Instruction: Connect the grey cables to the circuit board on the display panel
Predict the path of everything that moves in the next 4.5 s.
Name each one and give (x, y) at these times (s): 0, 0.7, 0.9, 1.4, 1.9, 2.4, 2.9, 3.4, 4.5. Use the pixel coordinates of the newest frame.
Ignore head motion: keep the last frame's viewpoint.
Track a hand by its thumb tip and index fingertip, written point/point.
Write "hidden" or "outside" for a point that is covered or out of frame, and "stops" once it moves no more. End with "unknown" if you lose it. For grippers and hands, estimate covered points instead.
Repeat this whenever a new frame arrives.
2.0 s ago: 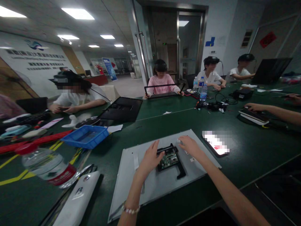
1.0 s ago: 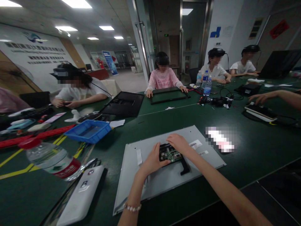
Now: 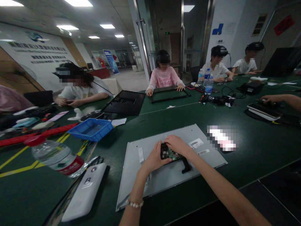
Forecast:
small white tape piece: (207, 151) (196, 142) (194, 143) (185, 148) (183, 150) (186, 151) (186, 151) (186, 151) (194, 144)
left hand: (170, 160)/(163, 140) (181, 160)/(182, 146) (180, 161)/(183, 148) (181, 159)/(183, 147) (183, 160)/(186, 154) (178, 154)/(181, 144) (144, 163)/(146, 155) (145, 157)/(145, 160) unknown
right hand: (168, 143)/(164, 145) (199, 144)/(194, 140) (199, 145)/(195, 143) (188, 148)/(186, 148) (186, 152)/(184, 151) (190, 147)/(187, 147) (190, 148)/(187, 148) (187, 154)/(183, 148) (197, 144)/(194, 141)

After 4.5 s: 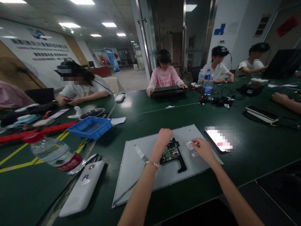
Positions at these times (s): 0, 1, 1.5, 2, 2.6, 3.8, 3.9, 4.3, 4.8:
small white tape piece: (160, 141) (160, 141) (160, 141) (164, 135) (165, 141) (170, 141) stops
small white tape piece: (191, 145) (190, 144) (194, 143) (197, 143) (197, 143) (191, 144) (191, 143) (189, 144) (182, 150)
right hand: (194, 144)/(191, 142) (193, 147)/(189, 144) (176, 137)/(174, 133) (169, 135)/(171, 136) (172, 143)/(172, 144) (192, 146)/(190, 143) (193, 145)/(189, 143) (192, 144)/(191, 144) (184, 150)/(182, 149)

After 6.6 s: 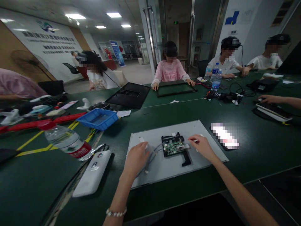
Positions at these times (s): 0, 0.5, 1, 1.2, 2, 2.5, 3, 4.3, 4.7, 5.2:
long white tape strip: (142, 141) (142, 142) (145, 145) (146, 146) (150, 152) (150, 152) hidden (147, 143) stops
small white tape piece: (187, 146) (187, 146) (187, 146) (187, 146) (187, 146) (187, 146) (187, 146) (199, 139) (202, 146) (202, 146)
left hand: (148, 150)/(149, 144) (146, 149)/(147, 144) (143, 148)/(145, 141) (143, 149)/(145, 141) (160, 158)/(159, 155) (153, 160)/(155, 155) (154, 158)/(155, 152) (148, 152)/(151, 151) (152, 152)/(152, 152) (152, 152)/(153, 152)
right hand: (191, 141)/(188, 141) (193, 140)/(189, 139) (219, 136)/(226, 123) (218, 136)/(225, 122) (174, 155)/(168, 141) (160, 177)/(155, 164) (159, 195)/(157, 166) (199, 140)/(197, 138) (184, 136)/(181, 132) (176, 133)/(173, 134)

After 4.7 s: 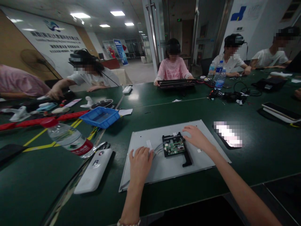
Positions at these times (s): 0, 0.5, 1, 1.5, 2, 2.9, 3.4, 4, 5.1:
small white tape piece: (175, 134) (174, 133) (190, 130) (190, 131) (189, 130) (180, 132) (178, 133) stops
small white tape piece: (199, 151) (199, 151) hidden hidden hidden hidden hidden hidden (185, 143)
left hand: (152, 151)/(152, 152) (152, 152)/(153, 151) (157, 148)/(157, 143) (171, 153)/(168, 133) (170, 153)/(167, 132) (171, 155)/(166, 133) (171, 155)/(166, 134) (171, 155)/(166, 133) (177, 146)/(182, 140)
right hand: (185, 136)/(182, 131) (177, 132)/(174, 133) (196, 131)/(189, 128) (192, 134)/(188, 129) (191, 133)/(189, 129) (182, 133)/(179, 132) (177, 135)/(174, 136) (183, 134)/(179, 132) (188, 144)/(187, 143)

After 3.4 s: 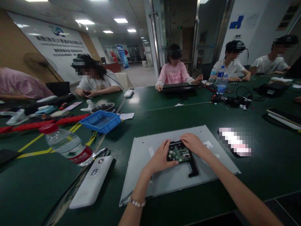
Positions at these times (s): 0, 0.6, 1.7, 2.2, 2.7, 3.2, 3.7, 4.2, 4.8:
long white tape strip: (151, 152) (151, 152) (151, 152) (151, 152) (151, 152) (151, 152) (151, 152) (154, 155) (157, 157)
left hand: (177, 163)/(171, 140) (177, 163)/(171, 139) (184, 154)/(189, 147) (186, 156)/(192, 149) (190, 158)/(194, 154) (189, 158)/(194, 154) (190, 157)/(195, 153) (160, 143)/(162, 137) (151, 148)/(153, 147)
right hand: (182, 141)/(179, 141) (188, 140)/(185, 138) (195, 151)/(194, 150) (195, 149)/(195, 149) (194, 153)/(192, 153) (196, 153)/(193, 153) (197, 153)/(192, 153) (197, 151)/(194, 151) (199, 150)/(194, 149)

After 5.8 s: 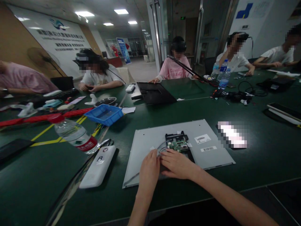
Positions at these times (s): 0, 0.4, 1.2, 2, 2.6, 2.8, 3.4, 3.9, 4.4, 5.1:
long white tape strip: (153, 149) (153, 149) (153, 149) (143, 142) (144, 145) stops
small white tape piece: (179, 132) (179, 132) (179, 132) (179, 132) (179, 132) (182, 132) (190, 130) stops
small white tape piece: (190, 145) (190, 145) (190, 143) (198, 140) (210, 146) (215, 148) hidden hidden hidden hidden
left hand: (157, 158)/(159, 151) (158, 158)/(158, 149) (160, 158)/(162, 152) (149, 152)/(151, 152) (164, 133)/(165, 129) (169, 137)/(169, 129) (175, 153)/(171, 131) stops
right hand: (162, 176)/(160, 164) (162, 193)/(159, 165) (194, 147)/(189, 145) (203, 141)/(197, 139) (185, 134)/(181, 131) (179, 133)/(177, 134) (193, 131)/(190, 129) (194, 131)/(191, 129) (196, 129)/(193, 127) (197, 128)/(194, 126)

